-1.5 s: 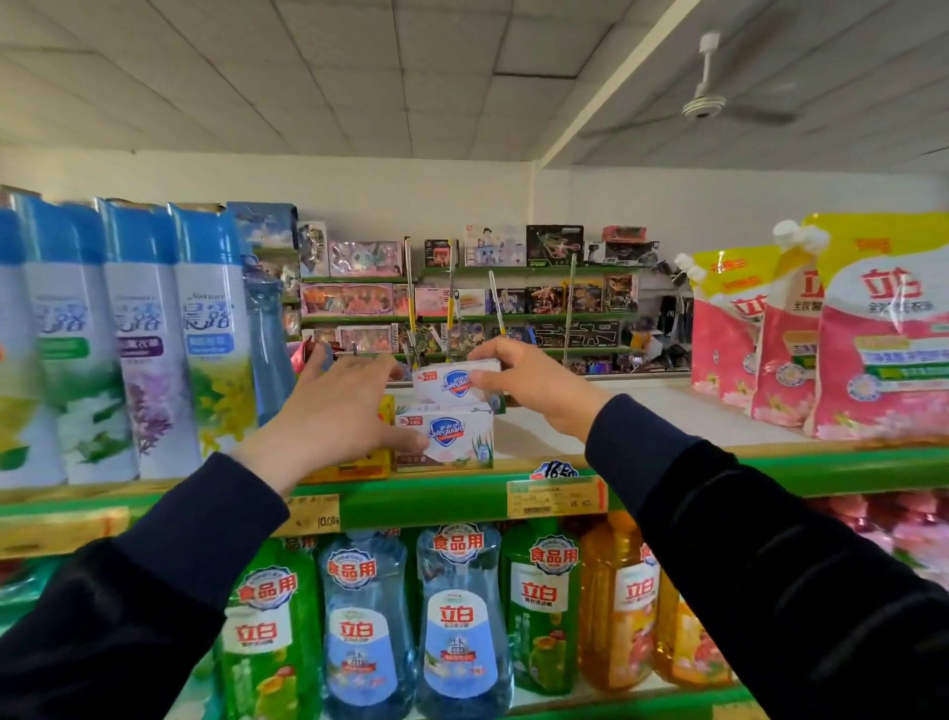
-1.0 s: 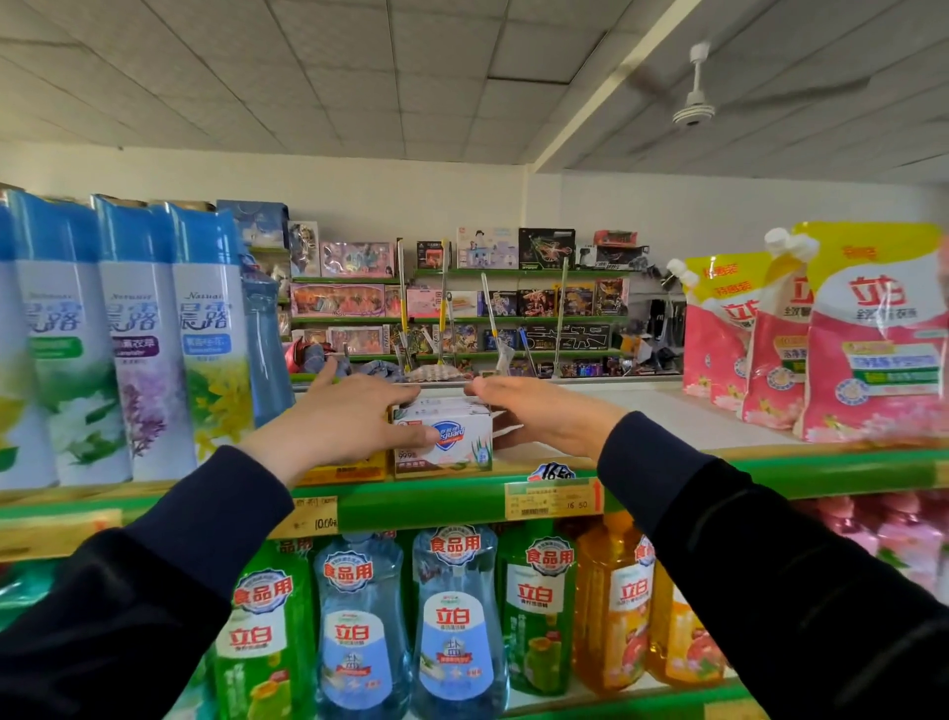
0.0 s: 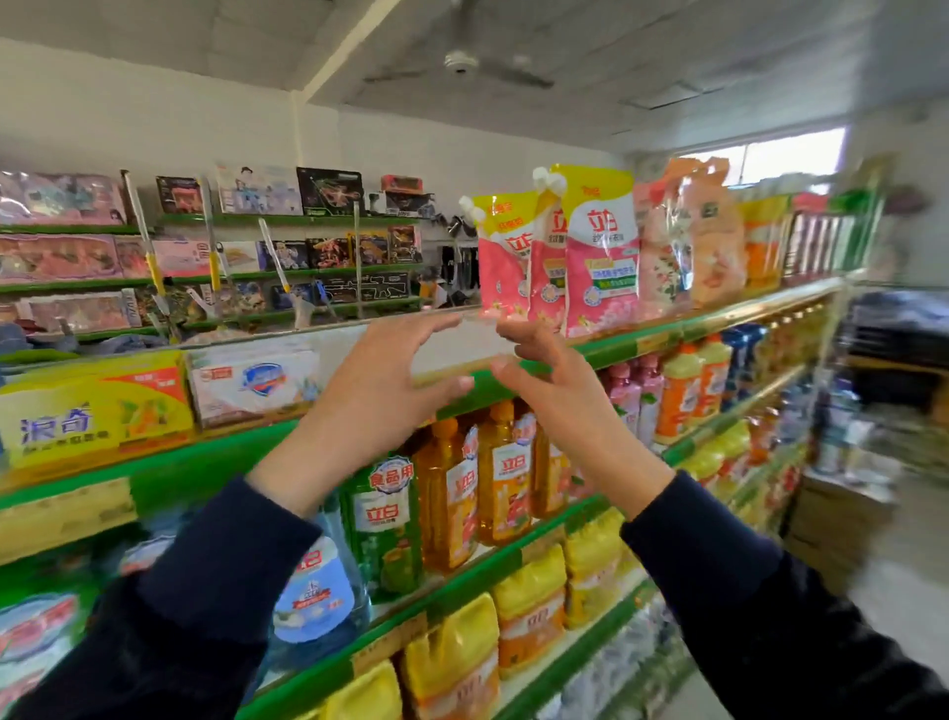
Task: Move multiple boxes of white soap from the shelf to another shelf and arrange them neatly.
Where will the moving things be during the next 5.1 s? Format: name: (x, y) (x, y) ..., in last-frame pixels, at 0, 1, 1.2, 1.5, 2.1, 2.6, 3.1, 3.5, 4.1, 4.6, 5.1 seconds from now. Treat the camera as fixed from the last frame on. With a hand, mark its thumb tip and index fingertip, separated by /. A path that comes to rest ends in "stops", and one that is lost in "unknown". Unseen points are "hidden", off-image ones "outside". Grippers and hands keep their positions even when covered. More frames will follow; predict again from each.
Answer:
white and grey-green soap box: hidden hidden hidden hidden hidden hidden hidden hidden hidden outside (394, 333)
white and pink soap box: hidden hidden hidden hidden hidden hidden hidden hidden hidden outside (515, 350)

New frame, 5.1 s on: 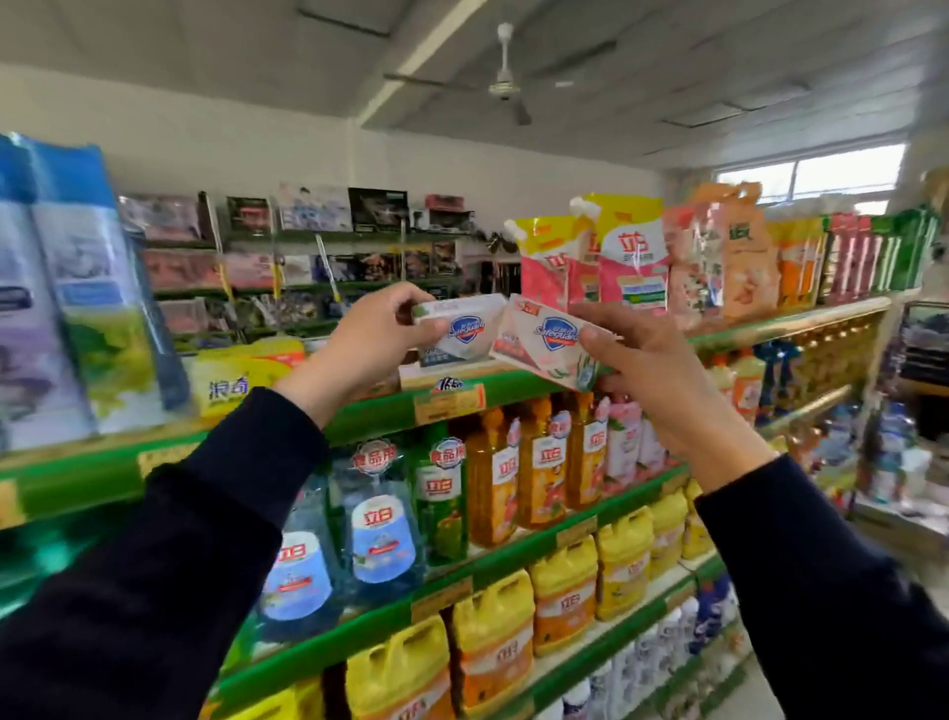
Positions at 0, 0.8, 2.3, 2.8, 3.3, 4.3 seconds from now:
white and grey-green soap box: (460, 330) (436, 351) stops
white and pink soap box: (550, 343) (520, 319) (501, 345) (494, 348) (355, 305) hidden
left hand: (448, 320)/(441, 313) (435, 335)/(414, 329) (524, 377)/(508, 333) (456, 358)/(436, 304) (352, 367)/(324, 337) (429, 340)/(398, 273)
right hand: (582, 327)/(569, 310) (535, 304)/(523, 290) (561, 346)/(550, 331) (498, 350)/(488, 315) (363, 305)/(360, 278) (448, 283)/(437, 272)

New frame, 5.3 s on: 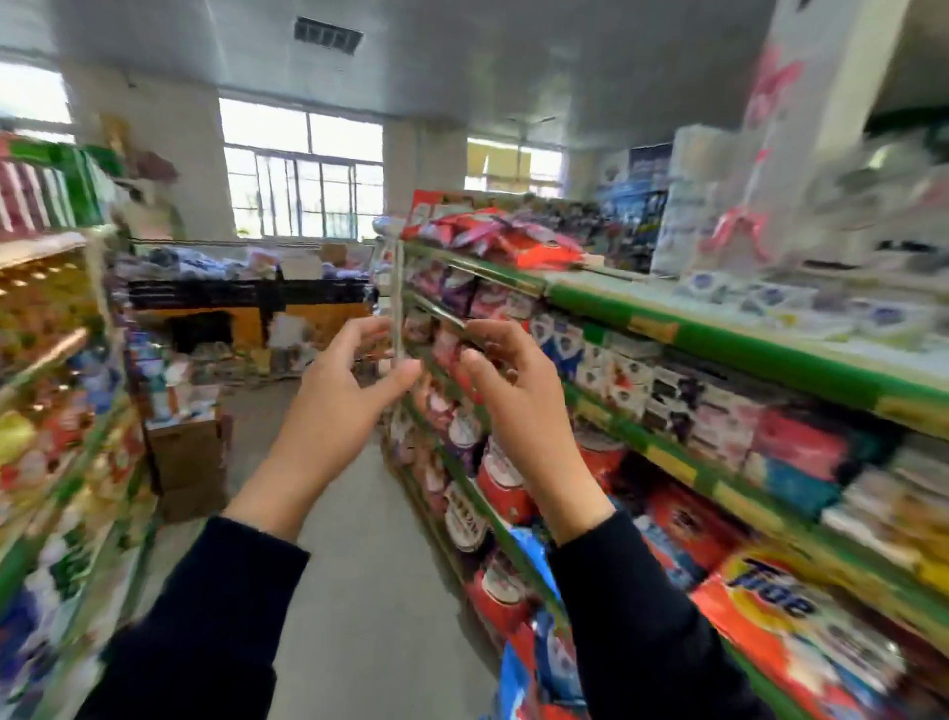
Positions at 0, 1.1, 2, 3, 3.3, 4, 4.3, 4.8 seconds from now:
white and yellow soap box: (813, 322) (813, 322) (800, 314) (521, 286) (320, 308) outside hidden hidden
white and yellow soap box: (885, 319) (885, 319) (901, 334) (583, 283) (412, 300) outside outside hidden
left hand: (423, 358)/(405, 318) (826, 297)/(822, 267) (822, 299)/(818, 293) (519, 282)/(516, 262) (320, 302)/(310, 276) unknown
right hand: (468, 352)/(463, 329) (891, 287)/(885, 267) (921, 328)/(925, 328) (594, 273)/(596, 273) (429, 284)/(422, 278) outside outside unknown

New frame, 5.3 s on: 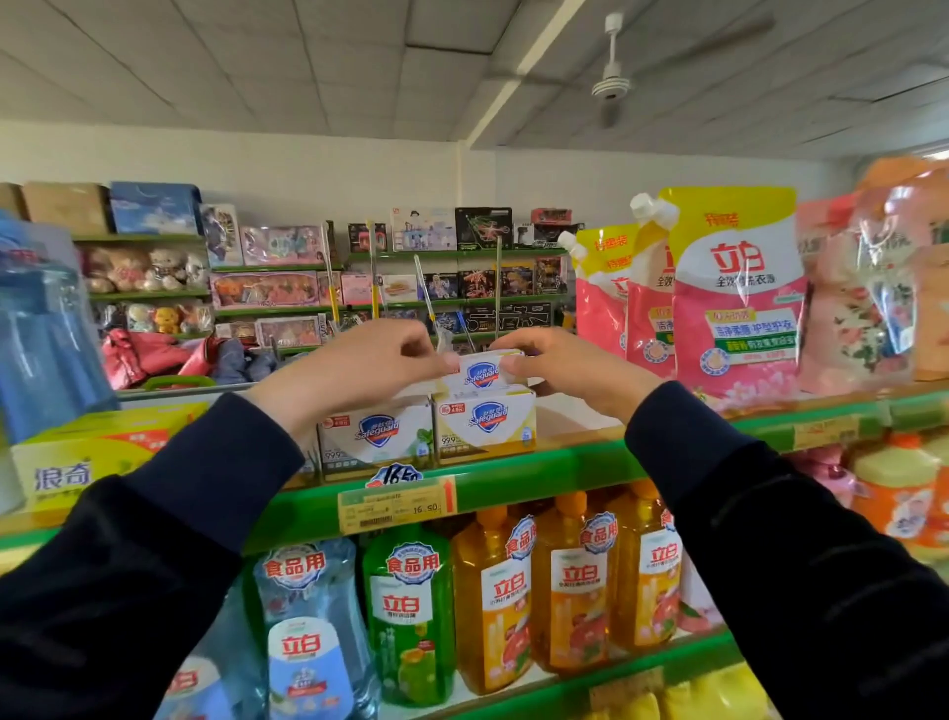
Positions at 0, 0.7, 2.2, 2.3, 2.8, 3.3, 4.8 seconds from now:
left hand: (464, 357)/(435, 369) (481, 413)/(458, 369) unknown
right hand: (500, 357)/(488, 348) (508, 359)/(507, 357) unknown

